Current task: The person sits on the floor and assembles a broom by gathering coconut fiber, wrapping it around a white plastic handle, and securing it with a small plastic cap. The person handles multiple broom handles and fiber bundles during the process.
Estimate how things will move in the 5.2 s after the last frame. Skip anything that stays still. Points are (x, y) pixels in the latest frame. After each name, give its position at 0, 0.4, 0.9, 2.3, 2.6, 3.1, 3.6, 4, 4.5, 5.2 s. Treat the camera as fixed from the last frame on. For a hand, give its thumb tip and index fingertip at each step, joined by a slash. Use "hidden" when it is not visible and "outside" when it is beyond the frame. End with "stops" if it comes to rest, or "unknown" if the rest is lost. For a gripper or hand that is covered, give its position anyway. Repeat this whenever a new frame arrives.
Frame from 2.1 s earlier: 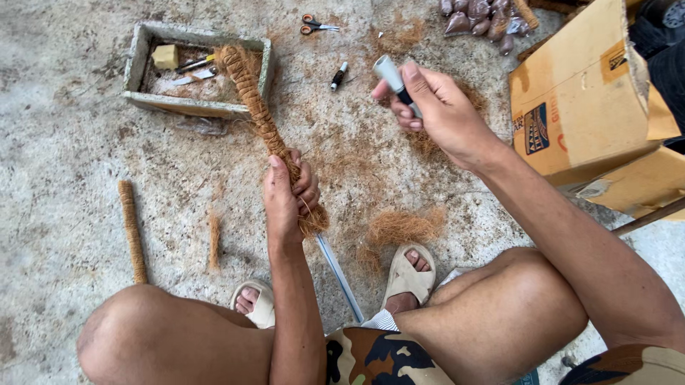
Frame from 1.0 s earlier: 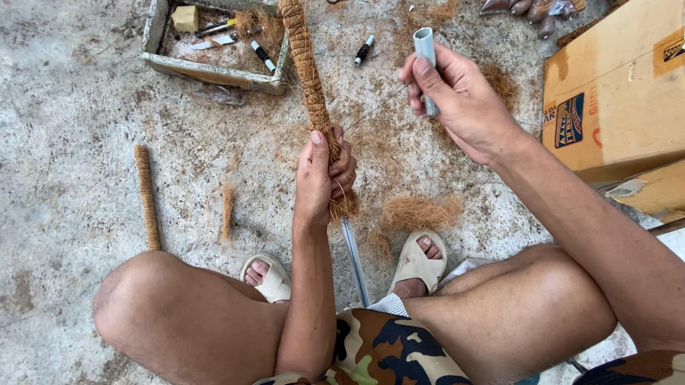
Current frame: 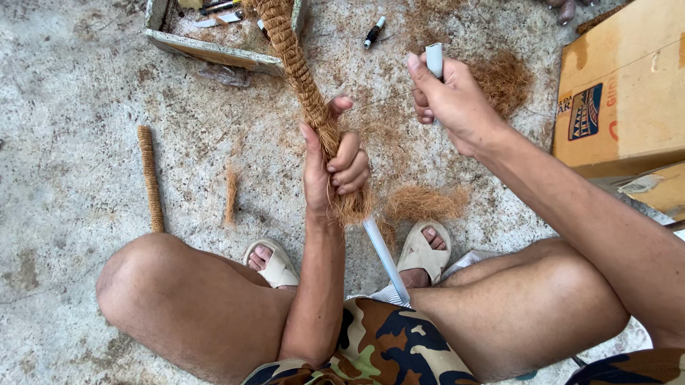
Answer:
coconut-fiber-wrapped white pole: (326, 134) (313, 137) (338, 127) (342, 48) (344, 49) (351, 21) (386, 65) (367, 44) (419, 129) (352, 14)
short gray pipe spool with black thread: (435, 75) (470, 51) (485, 46) (463, 25) (454, 9) (449, 19) (446, 20) outside (420, 30) (468, 33)
left hand: (297, 125)/(344, 103) (285, 130)/(321, 116) (365, 130)/(360, 103) (366, 50)/(353, 72) (371, 52)/(358, 67) (383, 30)/(369, 48) (415, 91)/(403, 102) (397, 68)/(388, 85) (443, 161)/(442, 159) (390, 23)/(381, 47)
right hand: (410, 55)/(421, 86) (454, 15)/(456, 64) (470, 27)/(463, 41) (478, 5)/(443, 11) outside/(432, 9) outside/(433, 23) outside outside (410, 7)/(408, 54) (437, 13)/(430, 67)

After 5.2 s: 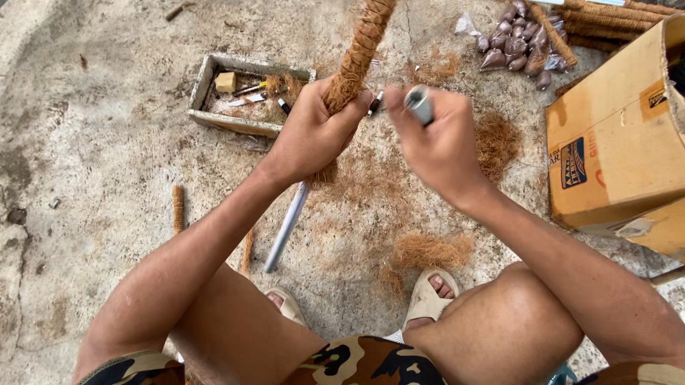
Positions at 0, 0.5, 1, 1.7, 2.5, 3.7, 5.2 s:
coconut-fiber-wrapped white pole: (337, 98) (330, 200) (354, 251) (377, 152) (362, 117) (368, 139) (325, 95)
short gray pipe spool with black thread: (423, 110) (366, 228) (374, 234) (388, 175) (403, 109) (417, 100) (401, 88)
left hand: (366, 104)/(361, 120) (360, 214)/(355, 218) (377, 286)/(370, 272) (392, 171)/(397, 177) (378, 127)/(372, 128) (389, 164)/(378, 119) (342, 89)/(338, 119)
right hand: (394, 98)/(400, 135) (365, 229)/(387, 219) (348, 250)/(386, 242) (393, 118)/(395, 136) (389, 98)/(394, 125) (393, 91)/(396, 121) (376, 89)/(401, 115)

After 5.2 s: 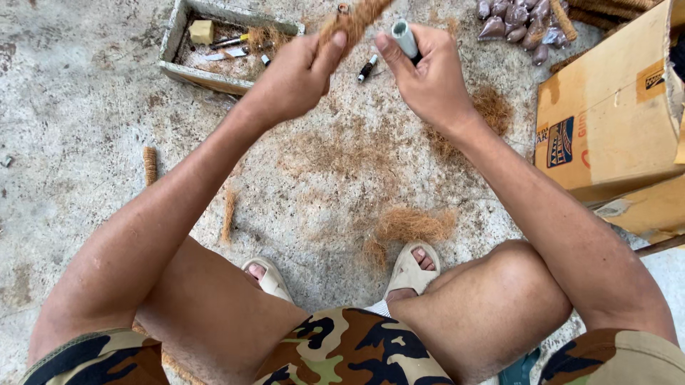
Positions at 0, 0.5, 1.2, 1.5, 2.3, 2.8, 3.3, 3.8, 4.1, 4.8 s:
coconut-fiber-wrapped white pole: (321, 48) (320, 125) (346, 232) (378, 189) (325, 79) (332, 138) (354, 237) (372, 168) (352, 95) (326, 86)
short gray pipe spool with black thread: (408, 45) (383, 135) (369, 197) (381, 126) (404, 82) (388, 145) (367, 189) (385, 135) (411, 79) (403, 97)
left hand: (341, 42)/(335, 78) (364, 124)/(343, 135) (369, 254)/(348, 244) (377, 200)/(371, 200) (350, 77)/(350, 89) (370, 146)/(361, 142) (373, 257)/(375, 235) (375, 181)/(380, 167) (367, 93)/(376, 97) (355, 82)/(358, 98)
right hand: (380, 43)/(405, 77) (361, 138)/(412, 136) (346, 213)/(400, 212) (347, 135)/(365, 162) (384, 78)/(399, 112) (365, 155)/(415, 149) (354, 195)/(400, 202) (359, 133)/(369, 164) (396, 65)/(382, 104) (381, 104)/(393, 114)

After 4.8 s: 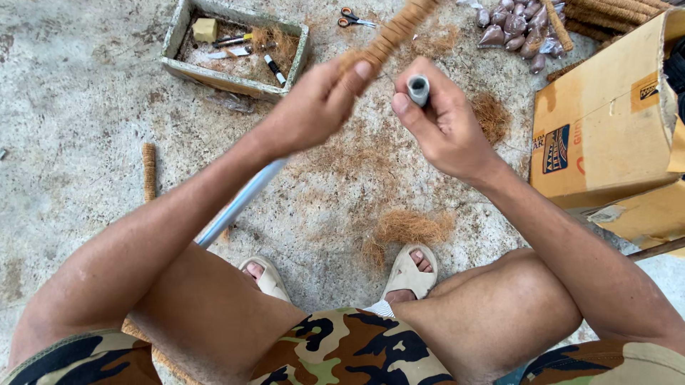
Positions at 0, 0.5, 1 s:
coconut-fiber-wrapped white pole: (337, 80) (350, 106) (345, 131)
short gray pipe spool with black thread: (420, 93) (400, 134) (403, 143)
left hand: (368, 77)/(370, 94) (362, 124)/(353, 132) (361, 153)/(349, 158)
right hand: (396, 99)/(407, 111) (372, 127)/(405, 157) (373, 142)/(366, 114)

